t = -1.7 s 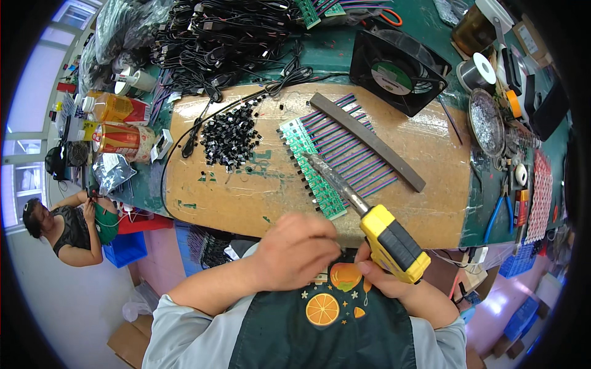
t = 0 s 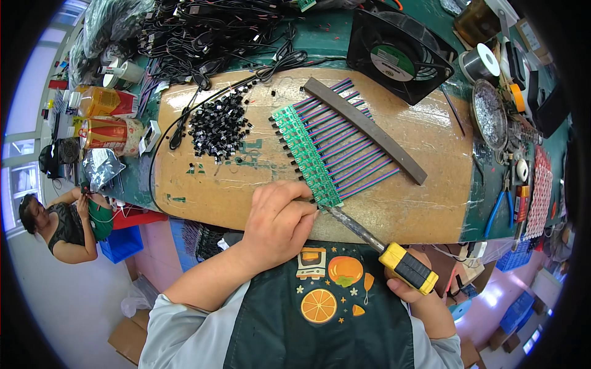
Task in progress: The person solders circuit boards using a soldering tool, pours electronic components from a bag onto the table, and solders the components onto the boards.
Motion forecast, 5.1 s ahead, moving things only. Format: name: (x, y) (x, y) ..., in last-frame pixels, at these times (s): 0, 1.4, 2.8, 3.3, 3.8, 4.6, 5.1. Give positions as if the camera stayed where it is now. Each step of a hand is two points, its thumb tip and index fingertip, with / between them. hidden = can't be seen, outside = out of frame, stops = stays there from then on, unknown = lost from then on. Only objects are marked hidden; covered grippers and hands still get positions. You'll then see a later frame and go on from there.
yellow soldering gun: (395, 258) (401, 260) (399, 261) (462, 242) (521, 206) (409, 253) (434, 230)
right hand: (381, 284)/(387, 263) (387, 285)/(389, 268) (384, 286)/(387, 266) (437, 269)/(437, 242) (501, 214)/(503, 197) (391, 280)/(396, 275) (411, 267)/(410, 235)

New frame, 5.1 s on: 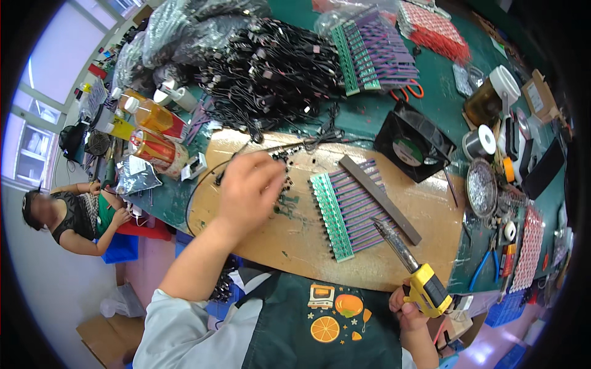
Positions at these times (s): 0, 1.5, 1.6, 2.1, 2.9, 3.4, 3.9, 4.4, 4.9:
yellow soldering gun: (423, 280) (425, 261) (424, 261) (395, 253) (364, 273) (414, 236) (396, 241) (382, 229) (380, 225)
bundled black USB cable: hidden (278, 225) (279, 226) (300, 252) (294, 221) (291, 202) hidden hidden hidden
left hand: (281, 179)/(279, 170) (276, 227)/(270, 213) (288, 226)/(282, 217) (314, 251)/(315, 245) (335, 284)/(334, 279) (305, 202)/(305, 195) (305, 182)/(311, 177) stops
right hand: (402, 308)/(403, 284) (402, 292)/(402, 259) (402, 292)/(401, 259) (363, 285)/(370, 269) (342, 297)/(350, 268) (382, 276)/(392, 238) (376, 281)/(379, 253) (370, 267)/(371, 249) (369, 263)/(371, 240)

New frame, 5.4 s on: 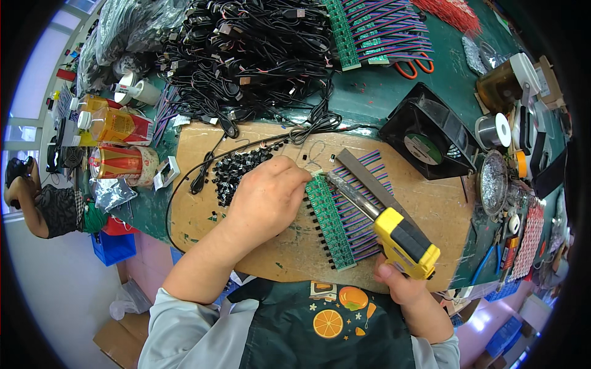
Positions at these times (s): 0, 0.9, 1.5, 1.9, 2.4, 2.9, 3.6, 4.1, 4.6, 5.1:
right hand: (374, 272)/(381, 239) (370, 276)/(373, 260) (370, 273)/(373, 257) (370, 275)/(373, 240) (374, 274)/(377, 251) (372, 276)/(374, 255) (370, 277)/(373, 251) (371, 277)/(374, 254) (370, 275)/(372, 261) (373, 277)/(374, 256)

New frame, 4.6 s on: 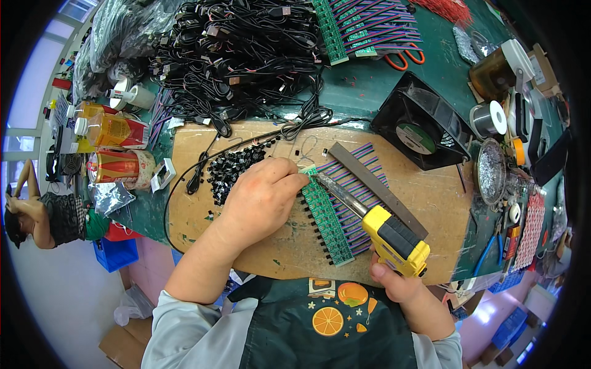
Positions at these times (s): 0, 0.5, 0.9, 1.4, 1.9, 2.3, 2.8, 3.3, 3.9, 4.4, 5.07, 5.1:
yellow soldering gun: (380, 223) (387, 224) (382, 222) (380, 221) (376, 218) (373, 217) (444, 252) (506, 252) (438, 261) (436, 256) stops
left hand: (292, 187)/(303, 180) (292, 187)/(303, 180) (293, 187)/(303, 181) (294, 186)/(303, 179) (295, 187)/(303, 176) (293, 189)/(303, 177) (292, 189)/(302, 179) (291, 185)/(297, 176) (213, 138)/(208, 134) (208, 142)/(204, 145) (173, 112)/(172, 104) (170, 111)/(168, 104)
right hand: (369, 270)/(371, 255) (372, 271)/(372, 250) (369, 270)/(374, 235) (368, 269)/(372, 235) (367, 265)/(369, 245) (365, 263)/(367, 248) (413, 287)/(422, 251) (481, 262)/(491, 242) (409, 292)/(416, 250) (409, 288)/(412, 248) stops

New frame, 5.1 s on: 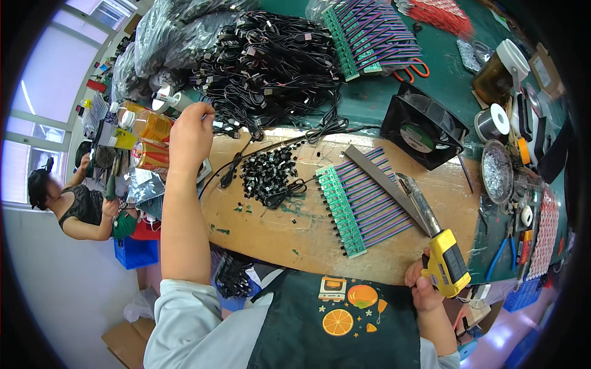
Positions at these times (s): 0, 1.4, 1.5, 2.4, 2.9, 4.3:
yellow soldering gun: (444, 249) (380, 224) (375, 224) (403, 231) (435, 223) (393, 229)
bundled black USB cable: (222, 125) (346, 253) (350, 255) (344, 265) (313, 249) hidden
left hand: (210, 116)/(209, 110) (345, 253)/(352, 242) (347, 255)/(355, 243) (356, 273)/(353, 269) (328, 251)/(331, 245) (312, 182)/(319, 178)
right hand: (418, 281)/(423, 245) (359, 280)/(376, 232) (356, 282)/(371, 234) (361, 269)/(371, 247) (389, 255)/(395, 253) (379, 272)/(383, 250)

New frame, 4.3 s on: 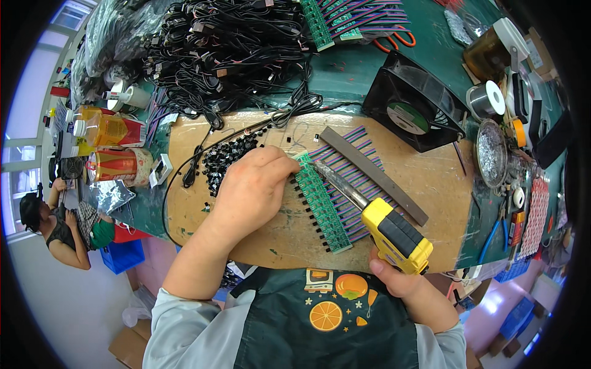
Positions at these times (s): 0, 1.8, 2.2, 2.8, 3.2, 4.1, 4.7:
right hand: (367, 266)/(371, 241) (370, 261)/(374, 228) (371, 264)/(376, 233) (368, 264)/(371, 239) (370, 267)/(373, 235) (368, 265)/(371, 239) (368, 264)/(371, 234)

